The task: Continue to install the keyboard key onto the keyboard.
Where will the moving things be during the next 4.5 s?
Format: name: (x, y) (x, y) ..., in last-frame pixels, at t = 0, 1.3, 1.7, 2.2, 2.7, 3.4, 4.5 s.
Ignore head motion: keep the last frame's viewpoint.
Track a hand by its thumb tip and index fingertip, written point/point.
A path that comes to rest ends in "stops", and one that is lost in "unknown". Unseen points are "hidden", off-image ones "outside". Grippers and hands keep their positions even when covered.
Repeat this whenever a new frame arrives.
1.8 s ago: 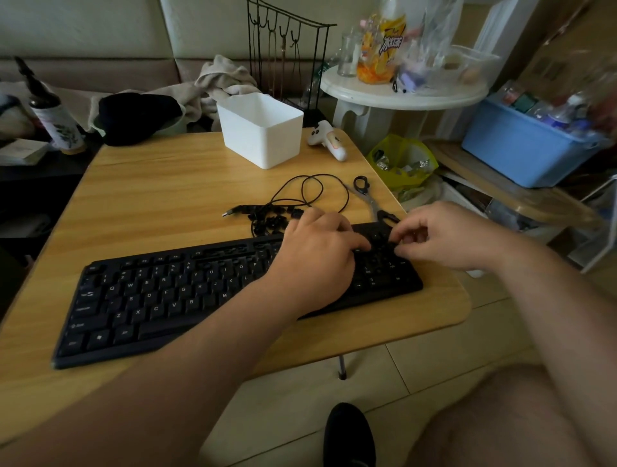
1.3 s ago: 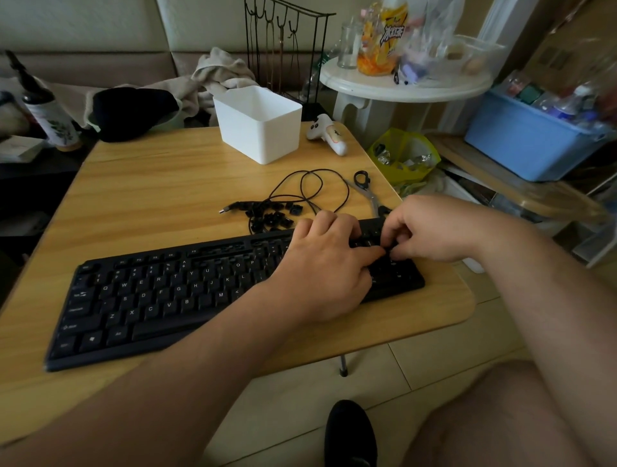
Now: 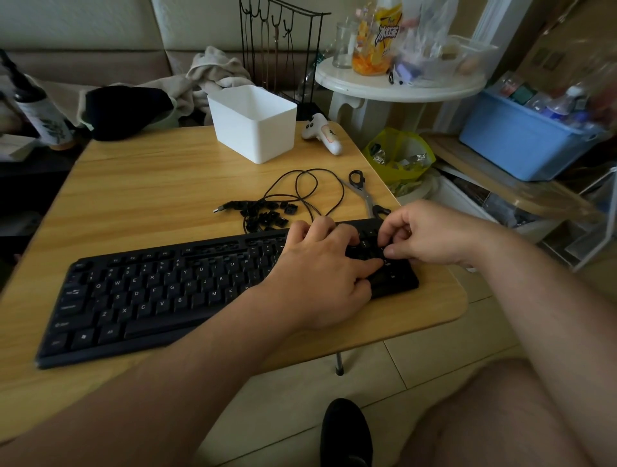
black keycap: hidden hidden hidden hidden hidden (264, 192) (310, 207)
left hand: (371, 268)/(386, 254) (270, 215)/(288, 211) (264, 225)/(277, 213) (237, 218)/(266, 217) (245, 205)/(251, 191) (254, 191)/(257, 175) (303, 203)/(300, 193)
right hand: (385, 253)/(377, 248) (378, 250)/(382, 240) (364, 237)/(366, 230) (327, 216)/(334, 210) (274, 203)/(266, 182) (258, 205)/(254, 178) (311, 211)/(307, 197)

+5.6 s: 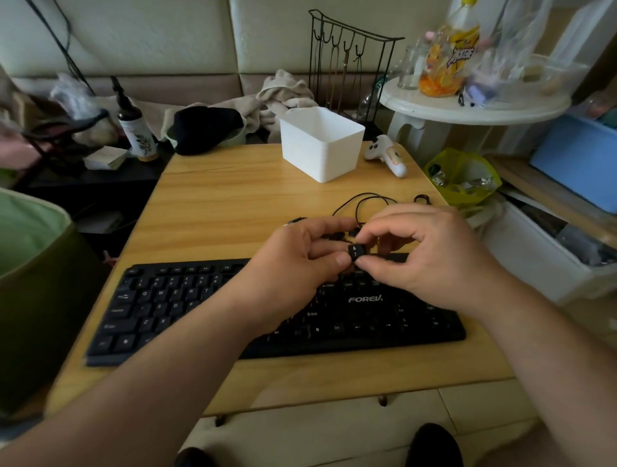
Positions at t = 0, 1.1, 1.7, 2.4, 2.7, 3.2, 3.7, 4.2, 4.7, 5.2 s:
black keycap: (356, 251) (232, 272) (228, 272) (230, 272) (229, 277) hidden hidden hidden hidden hidden
black keycap: hidden hidden hidden hidden hidden hidden hidden (315, 226) (299, 210) (282, 205)
left hand: (339, 258)/(349, 226) (197, 259)/(202, 252) (228, 266)/(223, 255) (232, 273)/(223, 257) (231, 275)/(227, 254) (242, 266)/(236, 249) (300, 234)/(309, 226) (311, 225)/(311, 226) (289, 207)/(299, 223) (276, 209)/(286, 219)
right hand: (360, 258)/(359, 244) (224, 279)/(231, 272) (223, 284)/(228, 276) (227, 272)/(223, 270) (225, 277)/(222, 271) (289, 220)/(289, 222) (330, 224)/(320, 223) (317, 230)/(308, 222) (296, 221)/(289, 201) (287, 206)/(285, 194)

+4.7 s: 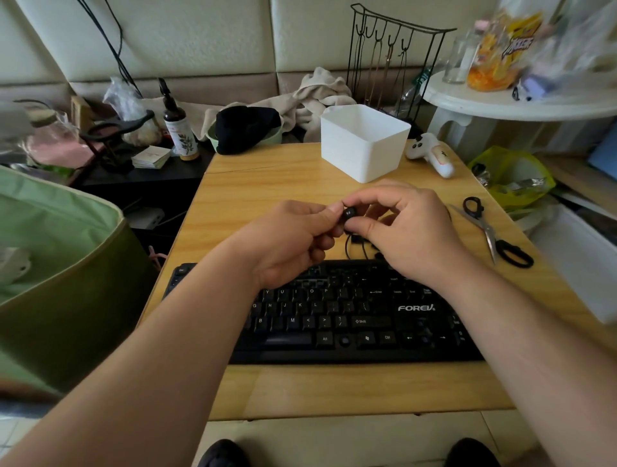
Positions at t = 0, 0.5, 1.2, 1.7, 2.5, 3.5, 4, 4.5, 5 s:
black keycap: (349, 214) (333, 209) (304, 210) (288, 264) (283, 269) hidden hidden hidden hidden
black keycap: hidden hidden hidden hidden hidden hidden (350, 207) (340, 211) (337, 214)
left hand: (339, 210)/(348, 227) (326, 211)/(336, 222) (298, 203)/(302, 221) (271, 236)/(270, 239) (281, 267)/(282, 260) (335, 232)/(332, 231) (359, 222)/(345, 208) (349, 226)/(336, 215) (340, 229)/(327, 226)
right hand: (346, 224)/(341, 205) (338, 209)/(338, 198) (306, 215)/(305, 210) (285, 266)/(288, 265) (282, 270)/(287, 274) (373, 241)/(381, 245) (351, 202)/(348, 202) (341, 208)/(338, 206) (339, 207)/(325, 210)

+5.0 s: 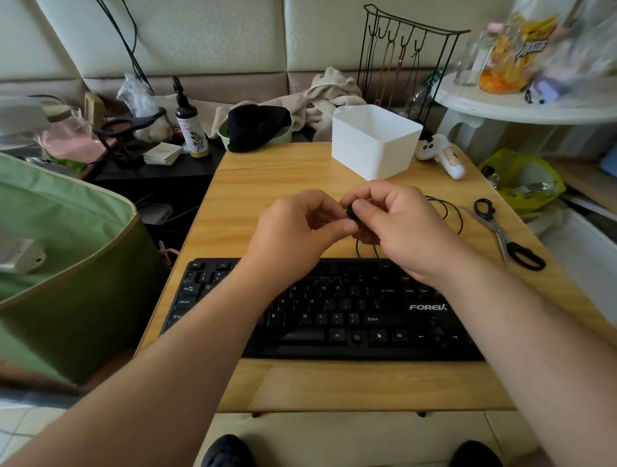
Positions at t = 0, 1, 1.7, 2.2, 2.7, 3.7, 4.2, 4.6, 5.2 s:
black keycap: (351, 212) (324, 262) (322, 266) hidden hidden hidden hidden hidden hidden
black arrow keycap: hidden hidden hidden hidden hidden (373, 222) (402, 223) (460, 235) (491, 259)
left hand: (355, 227)/(341, 224) (311, 244)/(309, 245) (327, 258)/(318, 260) (326, 255)/(317, 255) (353, 241)/(343, 245) (376, 232)/(371, 214) (402, 230)/(410, 202) (449, 246)/(447, 234) (474, 267)/(476, 245)
right hand: (353, 205)/(339, 208) (322, 266)/(329, 265) (322, 270)/(329, 270) (335, 247)/(338, 246) (390, 238)/(390, 233) (376, 208)/(371, 227) (408, 226)/(399, 208) (467, 242)/(460, 220) (494, 271)/(497, 250)

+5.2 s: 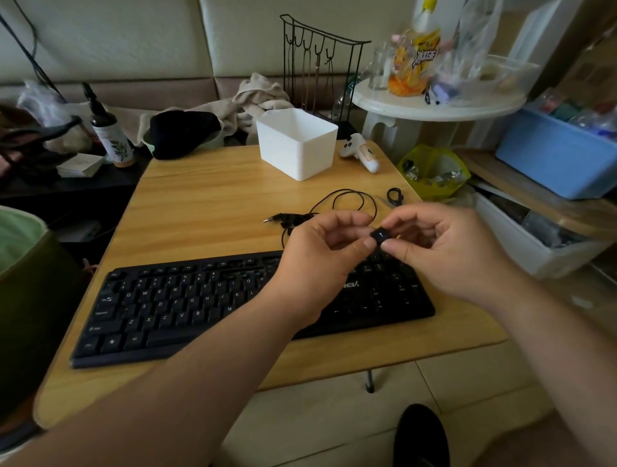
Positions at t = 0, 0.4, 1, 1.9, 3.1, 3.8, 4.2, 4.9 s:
black arrow keycap: (380, 235) (388, 252) (379, 272) (340, 287) (340, 289) (340, 285) (339, 286) (335, 286)
left hand: (369, 244)/(368, 225) (376, 253)/(377, 233) (316, 253)/(325, 244) (338, 282)/(342, 274) (340, 281)/(346, 277) (338, 280)/(344, 275) (340, 278)/(339, 275) (338, 278)/(335, 278)
right hand: (384, 245)/(381, 227) (392, 261)/(376, 240) (378, 279)/(375, 266) (342, 299)/(340, 290) (339, 294)/(337, 293) (339, 287)/(350, 287) (336, 299)/(330, 284) (334, 301)/(334, 290)

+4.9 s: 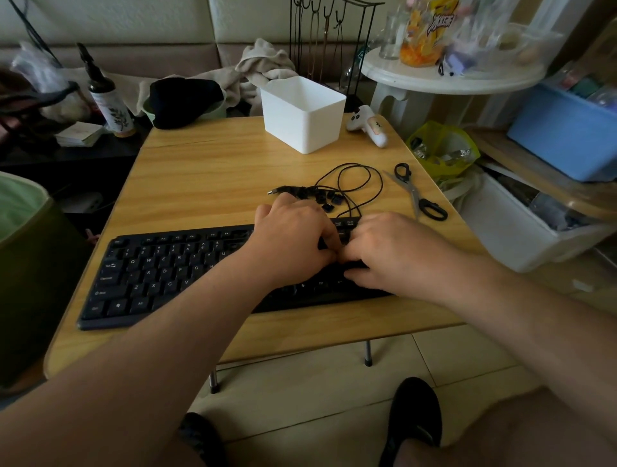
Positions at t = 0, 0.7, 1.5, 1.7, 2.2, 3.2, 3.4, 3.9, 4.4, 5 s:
black arrow keycap: (339, 258) (343, 261) (348, 243) (349, 238) (353, 225) (358, 198) (357, 204) (355, 201) (341, 214) (331, 209)
left hand: (343, 250)/(340, 250) (344, 252)/(344, 247) (344, 252)/(338, 246) (343, 251)/(340, 247) (349, 234)/(348, 218) (346, 207)/(342, 194) (345, 215)/(350, 198) (348, 209)/(356, 213) (351, 232)/(355, 227) (340, 224)/(349, 218)
right hand: (338, 272)/(338, 263) (351, 279)/(339, 259) (343, 278)/(353, 262) (347, 272)/(358, 269) (360, 223)/(348, 220) (362, 207)/(349, 189) (360, 210)/(347, 194) (351, 212)/(343, 178) (342, 223)/(334, 193) (343, 232)/(334, 183)

